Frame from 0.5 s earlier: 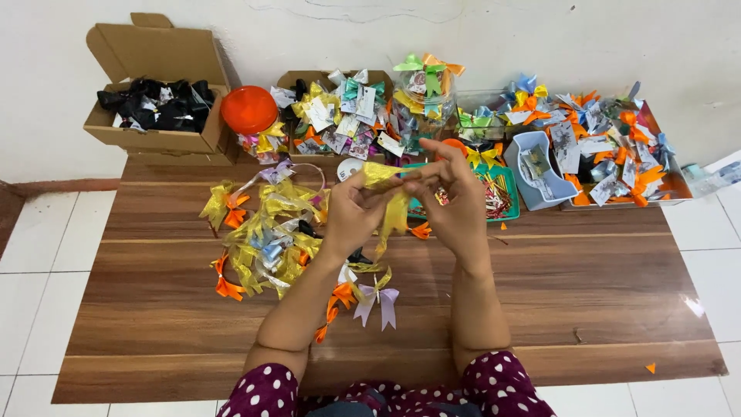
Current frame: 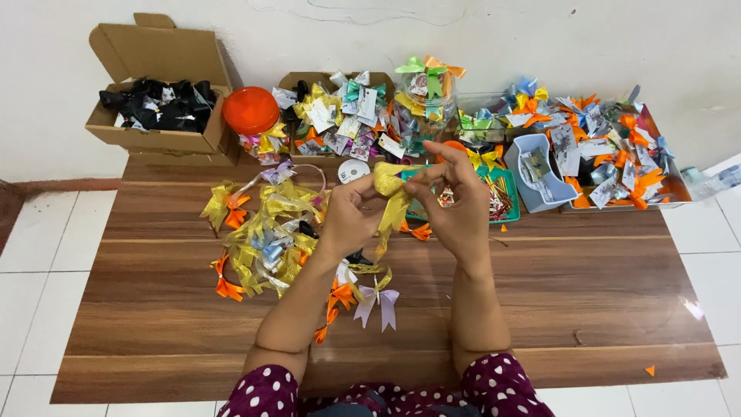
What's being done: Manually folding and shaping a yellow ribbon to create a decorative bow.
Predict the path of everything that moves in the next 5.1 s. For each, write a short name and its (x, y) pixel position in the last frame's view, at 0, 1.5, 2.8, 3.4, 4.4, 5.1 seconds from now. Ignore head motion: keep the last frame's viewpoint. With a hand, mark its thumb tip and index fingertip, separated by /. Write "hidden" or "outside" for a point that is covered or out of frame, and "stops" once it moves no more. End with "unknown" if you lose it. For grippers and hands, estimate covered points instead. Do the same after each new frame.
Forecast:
sheer yellow ribbon: (391, 185) (391, 190) (400, 199) (401, 199) (394, 185) (401, 170)
left hand: (402, 205)/(403, 184) (402, 203)/(398, 192) (399, 202)/(399, 190) (392, 203)/(398, 179) (382, 175)/(384, 177) (409, 203)/(395, 185)
right hand: (407, 183)/(425, 143) (420, 184)/(401, 187) (411, 198)/(413, 193) (438, 213)/(426, 199) (416, 180)/(417, 154) (416, 169)/(429, 146)

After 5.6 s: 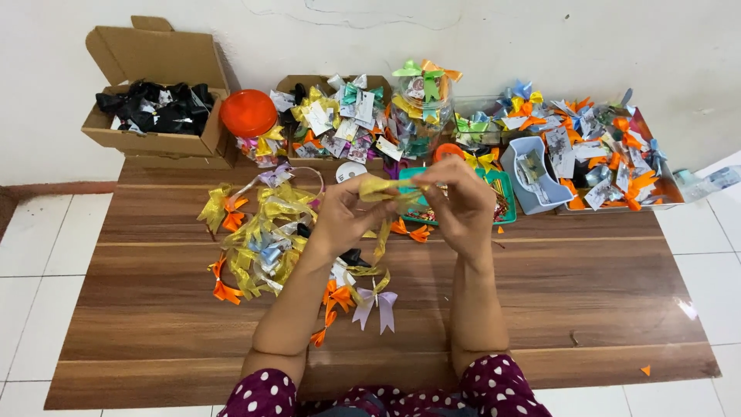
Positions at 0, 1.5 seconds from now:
right hand: (419, 183)/(414, 176) (408, 187)/(416, 144)

